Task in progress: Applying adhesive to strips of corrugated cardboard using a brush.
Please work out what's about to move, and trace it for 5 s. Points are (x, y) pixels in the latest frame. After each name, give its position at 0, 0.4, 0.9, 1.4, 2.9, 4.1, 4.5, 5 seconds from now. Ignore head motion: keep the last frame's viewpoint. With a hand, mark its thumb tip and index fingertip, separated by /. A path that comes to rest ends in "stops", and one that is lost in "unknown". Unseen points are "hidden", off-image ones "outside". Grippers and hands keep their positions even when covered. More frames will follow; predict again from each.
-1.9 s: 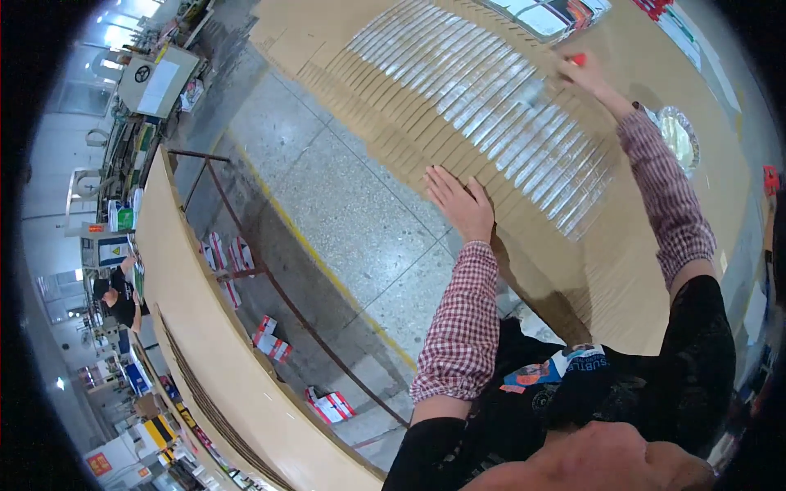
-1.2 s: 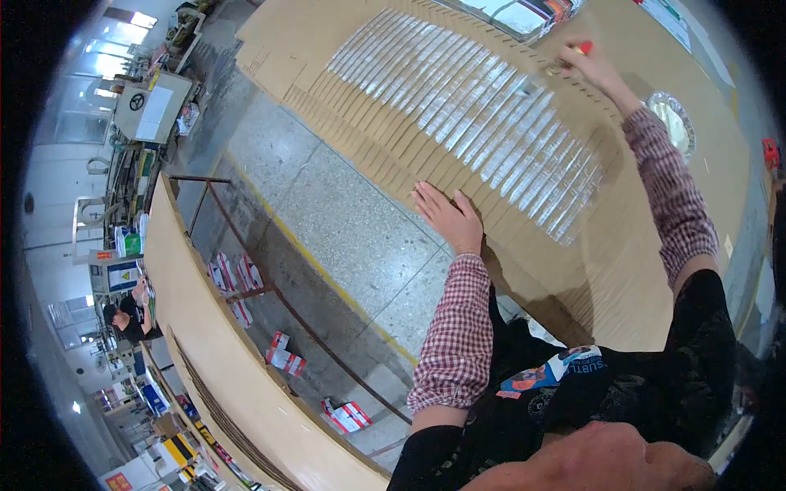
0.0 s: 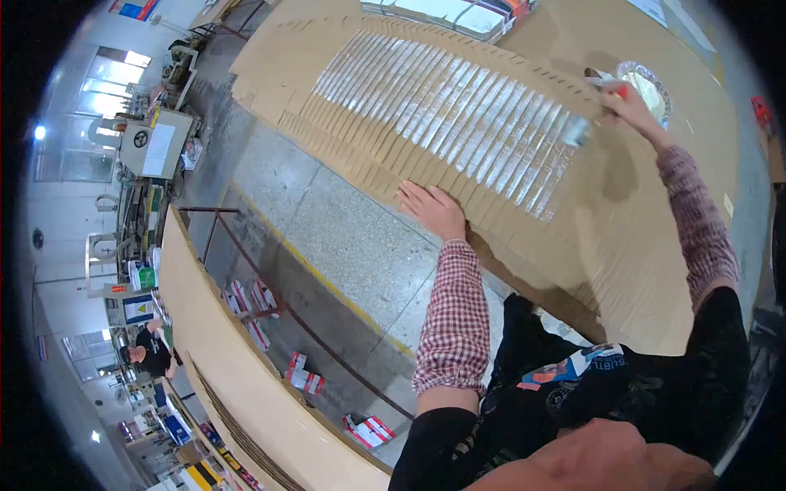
red-tipped glue brush: (596, 114) (469, 66) (479, 40) (446, 55) (648, 67) (608, 192) (611, 159) (657, 208)
left hand: (435, 186)/(407, 181) (444, 183)/(414, 178) (447, 184)/(417, 177) (440, 187)/(410, 182) (484, 209)/(451, 204) (509, 210)/(477, 205) (508, 212)/(476, 207) (499, 215)/(467, 213)
right hand: (599, 94)/(601, 99) (472, 49)/(473, 52) (480, 26)/(484, 31) (455, 32)/(463, 32) (650, 51)/(656, 58) (617, 183)/(618, 187) (615, 142)/(613, 146) (658, 185)/(663, 198)

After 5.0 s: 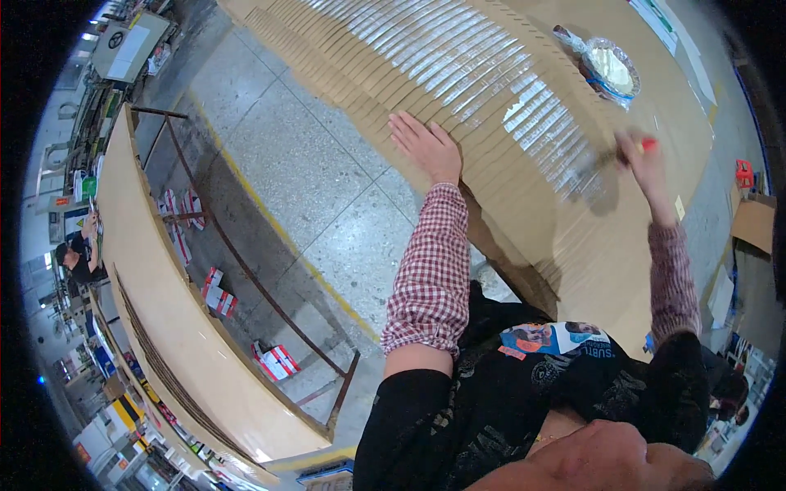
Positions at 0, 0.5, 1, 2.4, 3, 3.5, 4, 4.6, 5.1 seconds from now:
red-tipped glue brush: (612, 158) (560, 116) (540, 127) (599, 223) (554, 74) (587, 82) (572, 63) (595, 89) (618, 78)
right hand: (617, 134)/(620, 152) (553, 84)/(567, 106) (537, 106)/(550, 120) (599, 214)/(604, 218) (534, 60)/(547, 81) (590, 55)/(594, 78) (582, 40)/(581, 56) (608, 74)/(607, 89) (651, 78)/(633, 74)

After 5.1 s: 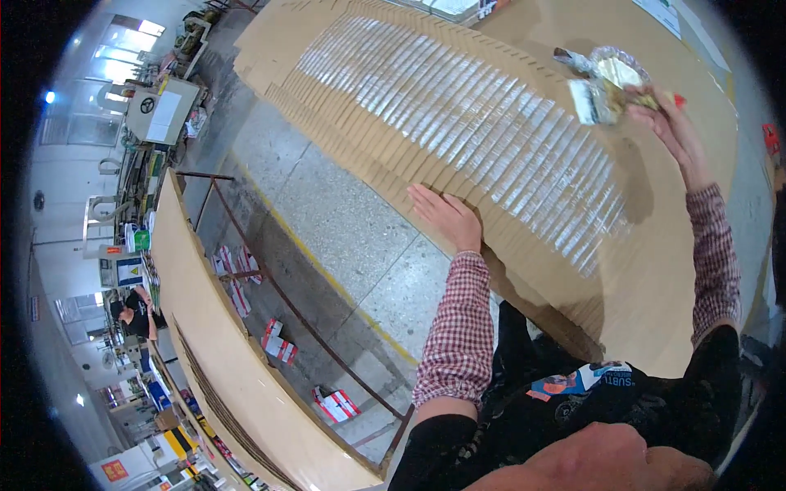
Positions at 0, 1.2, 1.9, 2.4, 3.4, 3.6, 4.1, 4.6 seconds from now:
red-tipped glue brush: (624, 99) (616, 129) (629, 154) (649, 177) (563, 185) (588, 238) (614, 273) (634, 262)
left hand: (447, 193)/(417, 185) (454, 190)/(423, 180) (509, 230)/(478, 218) (506, 229)/(476, 217) (512, 233)/(481, 223) unknown
right hand: (656, 88)/(638, 89) (622, 108)/(620, 121) (640, 139)/(638, 146) (663, 161)/(660, 171) (571, 179)/(574, 181) (592, 234)/(599, 233) (619, 268)/(619, 267) (631, 245)/(632, 247)

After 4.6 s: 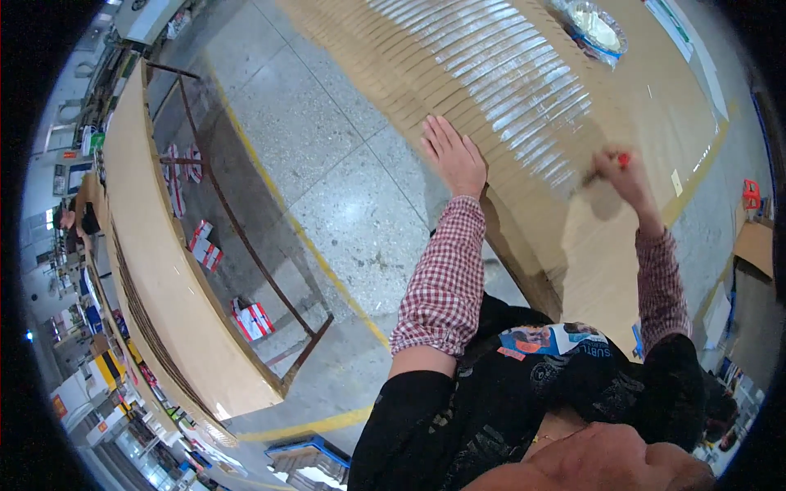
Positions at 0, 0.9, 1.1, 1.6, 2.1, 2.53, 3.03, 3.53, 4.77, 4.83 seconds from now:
red-tipped glue brush: (596, 174) (621, 173) (606, 105) (561, 28) (486, 7) (528, 9) outside (615, 5) (681, 139) (679, 139)
plastic-lined glue bowl with handle: (594, 29) (594, 29) (594, 29) (594, 29) (594, 29) (594, 29) (594, 29) (594, 29) (652, 128) (662, 137)
left hand: (467, 138)/(440, 118) (464, 136)/(437, 116) (472, 139)/(446, 118) (467, 147)/(438, 128) (418, 86)/(391, 70) (422, 89)/(395, 72) (406, 103)/(391, 82) outside (618, 98)/(629, 85) (623, 100)/(637, 81)
right hand: (595, 153)/(595, 158) (627, 146)/(628, 151) (618, 96)/(615, 101) (563, 11)/(563, 20) outside outside outside (645, 15)/(633, 10) (692, 128)/(691, 134) (688, 128)/(688, 134)

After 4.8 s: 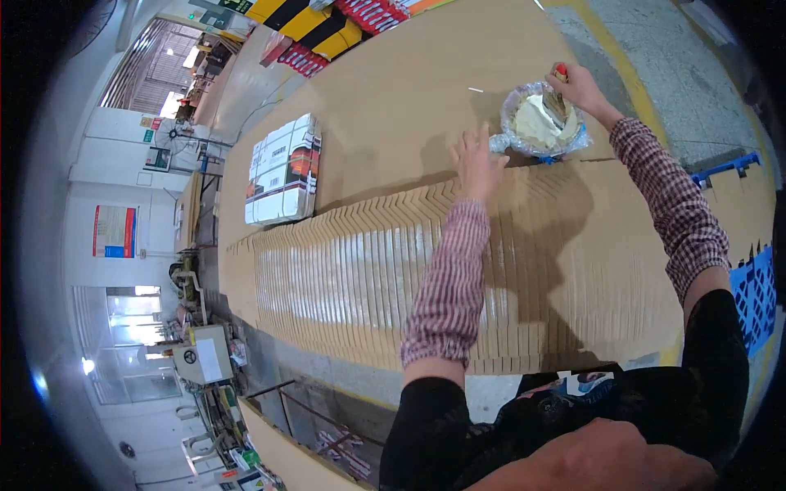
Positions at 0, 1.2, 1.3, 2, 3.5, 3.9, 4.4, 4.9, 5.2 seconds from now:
red-tipped glue brush: (558, 97) (531, 242) (522, 257) (521, 235) (502, 306) (492, 307) (535, 304) (591, 286) (618, 281)
left hand: (502, 161)/(483, 131) (486, 335)/(461, 346) (486, 334)/(461, 346) (490, 325)/(464, 338) (494, 328)/(468, 340) (491, 328)/(465, 340) (488, 326)/(463, 340) (486, 325)/(461, 339) (484, 335)/(461, 346)
right hand: (546, 78)/(553, 76) (533, 213)/(529, 213) (515, 239)/(515, 238) (516, 235)/(517, 220) (499, 304)/(506, 297) (500, 307)/(504, 298) (541, 301)/(543, 296) (596, 283)/(598, 280) (613, 278)/(618, 274)

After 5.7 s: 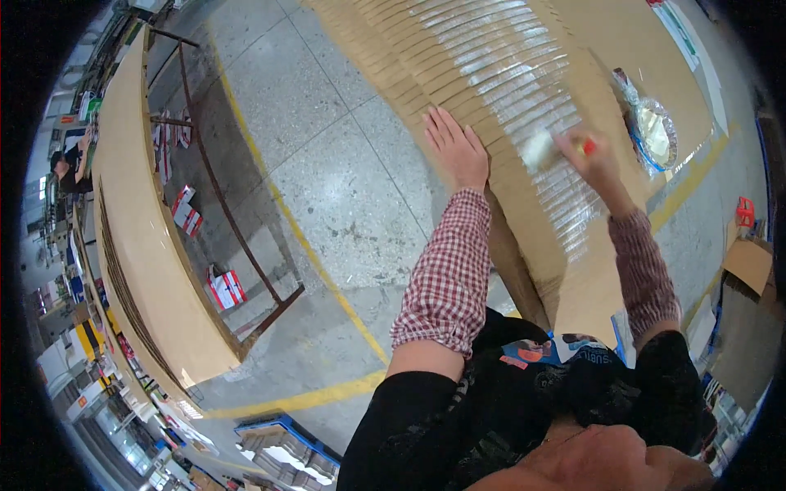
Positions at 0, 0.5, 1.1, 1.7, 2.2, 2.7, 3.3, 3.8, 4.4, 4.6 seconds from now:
red-tipped glue brush: (559, 147) (602, 145) (599, 55) (589, 55) (609, 83) (618, 118) (630, 176) (636, 179) (590, 68) (579, 46)
left hand: (468, 128)/(441, 109) (466, 130)/(438, 111) (465, 134)/(439, 115) (468, 133)/(441, 113) (467, 130)/(440, 112) (461, 129)/(434, 110) (474, 147)/(442, 127) (478, 159)/(450, 140) (479, 164)/(452, 143) (488, 165)/(462, 143)
right hand: (558, 139)/(569, 145) (612, 136)/(611, 145) (612, 43)/(605, 46) (601, 39)/(594, 48) (622, 70)/(613, 77) (635, 111)/(627, 116) (642, 165)/(634, 172) (644, 163)/(639, 171) (592, 46)/(593, 55) (587, 30)/(589, 43)

